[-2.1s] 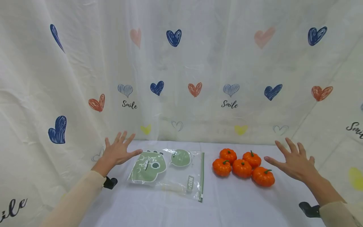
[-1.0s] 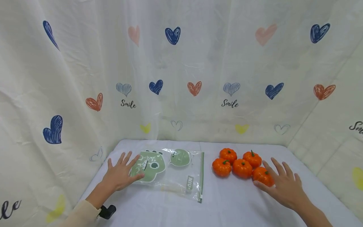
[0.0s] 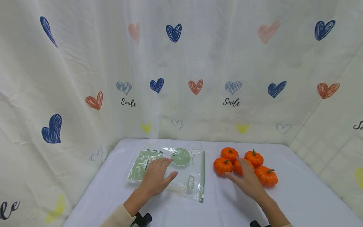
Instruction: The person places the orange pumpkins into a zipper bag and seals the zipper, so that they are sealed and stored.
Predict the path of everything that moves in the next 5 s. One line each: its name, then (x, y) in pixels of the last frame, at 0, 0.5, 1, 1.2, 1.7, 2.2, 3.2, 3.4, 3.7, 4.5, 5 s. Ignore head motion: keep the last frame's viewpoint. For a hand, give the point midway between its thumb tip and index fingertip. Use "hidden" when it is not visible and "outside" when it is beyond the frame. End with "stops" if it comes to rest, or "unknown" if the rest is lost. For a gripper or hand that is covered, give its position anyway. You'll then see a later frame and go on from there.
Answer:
clear zipper bag with green dinosaur print: (169, 172) (169, 172) (169, 172) (169, 172) (167, 171) (171, 166) (174, 155) (174, 155) (174, 154) stops
small orange pumpkin: (223, 166) (223, 166) (221, 166) (220, 166) (220, 166) (220, 166) (220, 160) (220, 160) (220, 160) (219, 158) (215, 157)
left hand: (180, 166) (195, 168) (204, 173) (206, 176) (205, 182) (199, 185) (190, 175) (190, 174) (190, 173) (187, 168) (188, 165)
right hand: (236, 165) (232, 162) (227, 163) (226, 164) (227, 166) (227, 166) (226, 159) (225, 158) (226, 159) (225, 157) (221, 156)

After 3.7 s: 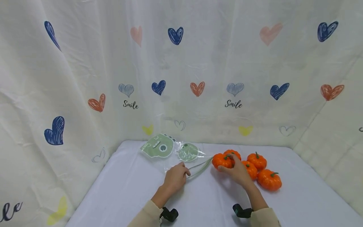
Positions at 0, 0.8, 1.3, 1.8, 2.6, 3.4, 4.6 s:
clear zipper bag with green dinosaur print: (175, 156) (176, 155) (176, 154) (176, 154) (180, 155) (182, 154) (186, 156)
small orange pumpkin: (222, 162) (221, 160) (217, 159) (210, 163) (205, 166) (206, 169) (204, 170)
left hand: (192, 175) (189, 170) (190, 167) (191, 166) (195, 164) (198, 164) (200, 165)
right hand: (229, 161) (227, 159) (223, 158) (216, 162) (211, 166) (210, 169) (210, 170)

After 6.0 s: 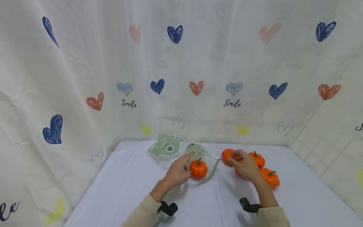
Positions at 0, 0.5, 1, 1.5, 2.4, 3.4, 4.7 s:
small orange pumpkin: (244, 169) (244, 169) (244, 169) (245, 169) (244, 169) (244, 162) (233, 166)
right hand: (234, 158) (250, 156) (249, 159) (249, 165) (249, 169) (248, 161) (237, 165)

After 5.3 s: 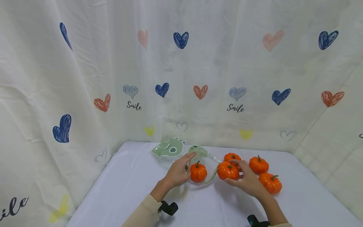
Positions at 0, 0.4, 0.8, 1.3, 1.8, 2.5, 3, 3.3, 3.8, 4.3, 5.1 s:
small orange pumpkin: (228, 172) (221, 174) (215, 176) (210, 179) (207, 177) (202, 174) (201, 173) (201, 173) (199, 173) stops
right hand: (232, 170) (225, 173) (218, 177) (213, 179) (210, 177) (205, 174) stops

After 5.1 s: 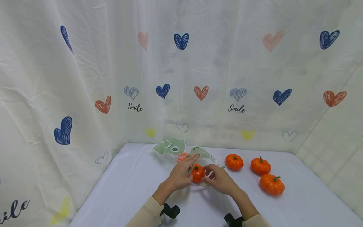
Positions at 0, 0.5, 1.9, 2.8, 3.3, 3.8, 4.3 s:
right hand: (207, 176) (224, 163) (280, 170) (280, 181) (278, 184) stops

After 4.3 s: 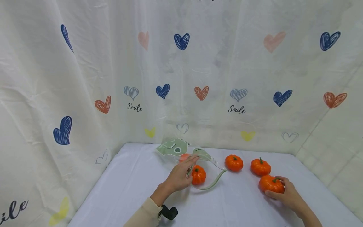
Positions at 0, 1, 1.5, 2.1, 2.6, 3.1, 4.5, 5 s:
small orange pumpkin: (271, 185) (261, 179) (255, 178) (251, 177) (244, 177) (231, 179) (215, 176) (215, 176)
right hand: (277, 185) (267, 178) (260, 178) (257, 177) (248, 177) (236, 180) (220, 177) (221, 177)

